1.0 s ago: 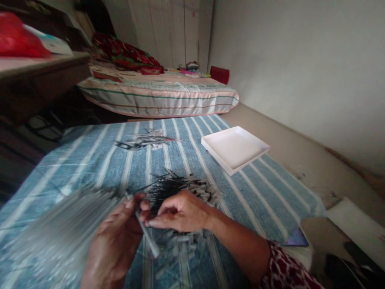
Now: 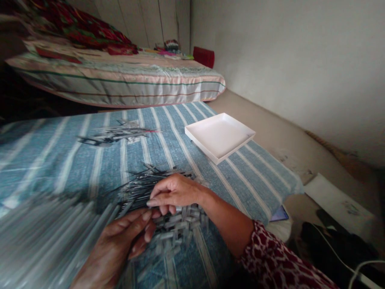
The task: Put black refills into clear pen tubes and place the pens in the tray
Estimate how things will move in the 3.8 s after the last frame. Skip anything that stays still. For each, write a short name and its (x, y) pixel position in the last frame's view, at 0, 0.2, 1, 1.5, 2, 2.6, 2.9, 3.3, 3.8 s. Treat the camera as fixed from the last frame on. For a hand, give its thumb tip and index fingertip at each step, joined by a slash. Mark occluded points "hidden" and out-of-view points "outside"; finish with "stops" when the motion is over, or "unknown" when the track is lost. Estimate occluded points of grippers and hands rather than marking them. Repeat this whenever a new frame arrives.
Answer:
clear pen tube: (150, 210) (152, 210) (151, 211) (153, 211) (151, 215) (153, 218) (154, 219) (153, 221) (152, 222)
left hand: (155, 213)/(161, 218) (157, 214)/(162, 219) (155, 214)/(161, 219) (157, 215)/(162, 220) (153, 216)/(161, 222) (155, 222)/(160, 231) (155, 223)/(160, 231) (150, 228)/(158, 236) (148, 229)/(157, 236)
right hand: (144, 208)/(155, 210) (145, 207)/(158, 209) (147, 210)/(153, 206) (147, 209)/(158, 209) (146, 213)/(151, 209) (154, 218)/(155, 214) (150, 216)/(159, 217) (160, 212)/(163, 208) (155, 214)/(161, 211)

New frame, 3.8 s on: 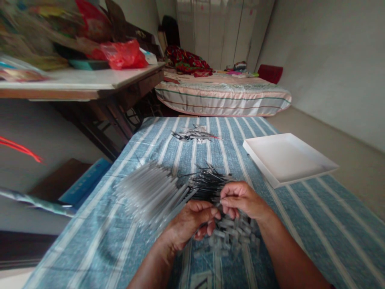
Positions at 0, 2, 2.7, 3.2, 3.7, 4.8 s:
clear pen tube: (218, 206) (154, 166) hidden hidden hidden hidden
clear pen tube: hidden hidden hidden hidden (220, 187) (217, 201)
left hand: (218, 210)/(220, 220) (160, 164)/(157, 166) (174, 191)/(172, 187) (203, 188)/(203, 191) (202, 190)/(204, 189) (219, 204)/(221, 216)
right hand: (222, 201)/(224, 201) (218, 206)/(224, 213) (251, 172)/(253, 173) (253, 174)/(255, 175) (225, 193)/(228, 198) (217, 196)/(220, 207)

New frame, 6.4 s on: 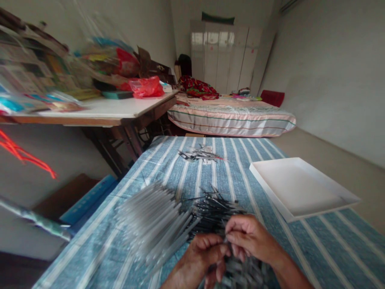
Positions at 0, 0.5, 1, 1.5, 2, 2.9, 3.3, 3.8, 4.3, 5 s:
left hand: (228, 245)/(229, 259) (225, 243)/(228, 257) (227, 245)/(227, 258) (209, 224)/(208, 236) (188, 216)/(190, 214) (196, 222)/(196, 224) (213, 238)/(215, 243) (216, 237)/(216, 239) (244, 284)/(240, 252) outside/(250, 267)
right hand: (224, 235)/(227, 239) (225, 233)/(229, 239) (231, 227)/(233, 232) (257, 198)/(259, 200) (248, 203)/(252, 215) (250, 202)/(250, 203) (236, 211)/(236, 205) (240, 208)/(238, 206) (286, 215)/(285, 206) (277, 227)/(275, 219)

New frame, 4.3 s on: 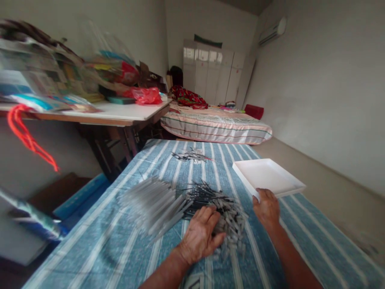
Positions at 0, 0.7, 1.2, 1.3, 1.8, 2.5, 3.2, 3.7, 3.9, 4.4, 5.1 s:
left hand: (224, 236)/(221, 218) (230, 257)/(228, 228) (228, 247)/(225, 224) (228, 244)/(224, 223) (226, 260)/(222, 227) (222, 242)/(221, 217) (197, 213)/(201, 209) (185, 210)/(185, 213) (187, 210)/(187, 214) (190, 205)/(192, 210) (189, 204)/(193, 198)
right hand: (256, 196)/(256, 191) (250, 206)/(249, 202) (244, 218)/(244, 208) (238, 225)/(239, 215) (230, 224)/(231, 214) (222, 214)/(222, 208) (220, 201)/(218, 200) (216, 196)/(216, 198) (216, 197)/(215, 199) (212, 198)/(211, 200) (215, 196)/(213, 199)

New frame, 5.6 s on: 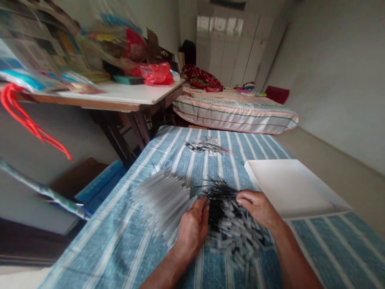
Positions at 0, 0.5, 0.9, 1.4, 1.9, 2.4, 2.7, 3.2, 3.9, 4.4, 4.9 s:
black pen refill: (239, 199) (245, 203) (238, 209) (232, 210) (228, 209) (226, 212) (225, 214) (224, 216) stops
left hand: (206, 207)/(210, 200) (214, 215)/(220, 214) (223, 221)/(226, 227) (218, 213)/(221, 204) (222, 218)/(225, 211) (224, 220)/(228, 217) (225, 222)/(229, 221) (223, 222)/(226, 230) stops
right hand: (239, 200)/(238, 206) (244, 204)/(243, 211) (236, 210)/(231, 204) (238, 212)/(236, 217) (233, 211)/(234, 210) (227, 215)/(227, 214) (227, 217)/(227, 217) (226, 220)/(226, 220) (225, 219)/(225, 219) (222, 216)/(228, 224) (223, 215)/(230, 226)

